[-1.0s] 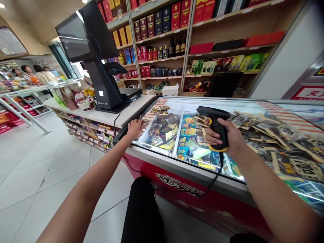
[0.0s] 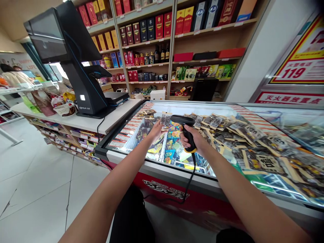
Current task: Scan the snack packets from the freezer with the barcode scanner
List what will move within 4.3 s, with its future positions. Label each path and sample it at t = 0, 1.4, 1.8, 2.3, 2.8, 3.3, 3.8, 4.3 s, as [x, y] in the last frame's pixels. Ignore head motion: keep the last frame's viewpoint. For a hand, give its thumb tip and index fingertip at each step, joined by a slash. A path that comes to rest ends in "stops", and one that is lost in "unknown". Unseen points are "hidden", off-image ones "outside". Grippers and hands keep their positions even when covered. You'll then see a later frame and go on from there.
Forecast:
black and yellow barcode scanner: [186, 131] [258, 149] [245, 148] [196, 118] [194, 120] [193, 122] [192, 122] [184, 129]
small dark snack packet with tan edges: hidden hidden hidden hidden [149, 114] [148, 115] [153, 109] [157, 116]
left hand: [166, 124]/[166, 119] [208, 139]/[212, 134] [171, 125]/[171, 121] [148, 118]/[148, 116] [147, 118]/[148, 113] [149, 119]/[147, 117] [148, 109]/[152, 108] [158, 114]/[153, 113]
right hand: [183, 125]/[182, 130] [265, 143]/[246, 146] [249, 143]/[236, 146] [196, 113]/[190, 118] [193, 114]/[189, 118] [192, 115]/[187, 119] [189, 116]/[185, 121] [177, 124]/[179, 130]

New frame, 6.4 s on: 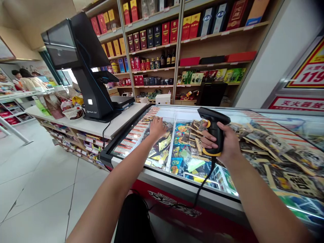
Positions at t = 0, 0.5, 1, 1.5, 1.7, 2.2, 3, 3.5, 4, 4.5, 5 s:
black and yellow barcode scanner: [214, 129] [208, 131] [200, 135] [199, 136] [198, 136] [198, 136] [197, 137] [196, 137] [198, 135] [241, 123] [254, 123]
small dark snack packet with tan edges: hidden [155, 121] [167, 117] [173, 121] [172, 121] [173, 122] [172, 125] [173, 123] [174, 123] [180, 132] hidden
left hand: [165, 126]/[162, 118] [152, 121]/[154, 121] [167, 122]/[164, 122] [171, 131]/[168, 127] [171, 131]/[168, 127] [171, 132]/[168, 128] [170, 133]/[168, 130] [171, 133]/[168, 130] [171, 132]/[168, 130] [175, 133]/[174, 131] [175, 133]/[174, 132]
right hand: [214, 123]/[207, 127] [206, 124]/[200, 128] [196, 129]/[193, 133] [195, 129]/[193, 136] [194, 130]/[193, 136] [195, 129]/[192, 136] [192, 130]/[191, 137] [192, 130]/[190, 137] [194, 128]/[190, 134] [251, 118]/[234, 121] [273, 124]/[256, 116]

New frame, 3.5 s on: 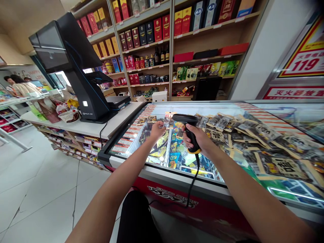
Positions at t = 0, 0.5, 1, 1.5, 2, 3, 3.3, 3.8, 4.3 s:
black and yellow barcode scanner: [189, 130] [190, 129] [229, 114] [242, 113] [223, 115] [188, 130] [189, 130] [202, 124] [209, 122]
small dark snack packet with tan edges: [168, 119] [169, 119] [176, 127] hidden hidden hidden hidden hidden hidden
small dark snack packet with tan edges: [142, 121] [142, 121] [142, 121] [142, 121] [140, 124] [172, 122] [172, 122] [173, 124] [176, 127]
left hand: [167, 129]/[164, 127] [167, 128]/[164, 126] [170, 129]/[170, 127] [170, 129]/[169, 128] [145, 125]/[143, 123] [170, 123]/[171, 119] [169, 125]/[172, 120] [169, 124]/[169, 121] [176, 128]/[177, 127]
right hand: [185, 124]/[184, 131] [186, 122]/[184, 129] [237, 108]/[223, 112] [258, 113]/[244, 107] [229, 112]/[221, 112] [186, 123]/[183, 130] [187, 123]/[185, 130] [200, 116]/[196, 123] [207, 113]/[204, 120]

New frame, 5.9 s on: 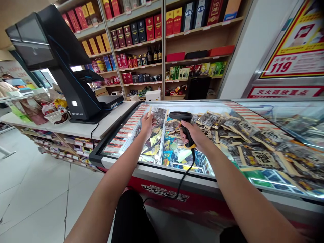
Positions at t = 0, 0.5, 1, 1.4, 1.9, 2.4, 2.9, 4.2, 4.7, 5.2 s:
black and yellow barcode scanner: [184, 126] [177, 130] [180, 128] [217, 124] [274, 140] [261, 151] [223, 142] [159, 138] [161, 143] [161, 143]
dark snack packet with tan edges: [158, 114] [154, 117] [157, 118] [180, 123] [185, 120] [188, 122] stops
left hand: [155, 112]/[153, 115] [150, 110]/[151, 113] [156, 113]/[154, 115] [177, 123]/[172, 117] [183, 121]/[178, 112] [184, 129]/[183, 124] [178, 135]/[179, 133] [148, 131]/[150, 130] [155, 134]/[146, 117] [151, 135]/[151, 125]
right hand: [178, 121]/[179, 127] [171, 129]/[175, 135] [176, 124]/[176, 130] [216, 117]/[210, 123] [280, 131]/[264, 139] [265, 142]/[250, 147] [226, 140]/[219, 139] [160, 142]/[161, 135] [193, 140]/[196, 119] [193, 142]/[195, 124]

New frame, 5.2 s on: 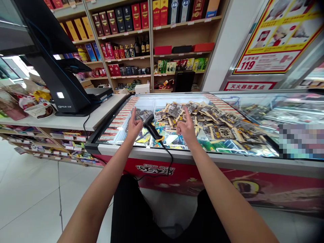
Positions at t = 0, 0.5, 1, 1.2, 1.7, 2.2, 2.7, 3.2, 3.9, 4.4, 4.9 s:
black and yellow barcode scanner: [152, 128] [151, 127] [142, 115] [138, 113] [141, 120] [139, 119] [144, 121] [146, 122] [121, 114] [116, 117] [105, 126]
dark snack packet with tan edges: [174, 110] [174, 110] [174, 110] [174, 110] [171, 110] [176, 98] [167, 103] [168, 107] hidden hidden [116, 122]
left hand: [143, 122]/[142, 114] [156, 129]/[147, 136] [148, 119]/[145, 118] [137, 112]/[141, 115] [138, 116]/[143, 119] [136, 116]/[141, 121] [141, 120]/[147, 125] [144, 121]/[148, 126] [116, 113]/[126, 114] [111, 113]/[120, 116] [102, 123]/[110, 127]
right hand: [177, 124]/[179, 111] [185, 119]/[183, 123] [186, 121]/[184, 125] [186, 121]/[183, 124] [170, 116]/[176, 106] [173, 99]/[175, 103] [168, 107]/[171, 100] [168, 109]/[172, 104] [125, 121]/[128, 121] [149, 113]/[149, 112] [158, 116]/[164, 113]

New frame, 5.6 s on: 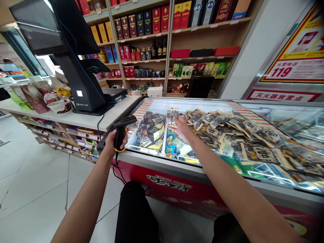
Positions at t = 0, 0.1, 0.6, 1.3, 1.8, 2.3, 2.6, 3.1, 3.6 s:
black and yellow barcode scanner: [122, 130] [118, 129] [125, 132] [114, 126] [116, 127] [121, 129] [124, 130] [126, 130] [130, 134]
small dark snack packet with tan edges: [173, 117] [170, 116] [168, 118] [158, 120] [133, 123] [138, 126] [138, 126] hidden hidden
dark snack packet with tan edges: hidden hidden hidden hidden hidden [190, 116] [196, 116] [203, 112] [161, 118]
left hand: [117, 129]/[126, 131] [114, 129]/[124, 130] [121, 131]/[129, 134] [109, 126]/[120, 126] [112, 124]/[122, 127] [118, 126]/[125, 135] [121, 128]/[127, 135] [123, 129]/[127, 138] [125, 132]/[131, 138]
right hand: [172, 116]/[173, 111] [168, 118]/[169, 112] [166, 119]/[165, 114] [159, 122]/[161, 118] [137, 125]/[140, 124] [183, 120]/[188, 115] [192, 120]/[203, 113] [202, 107]/[205, 106] [164, 117]/[166, 112]

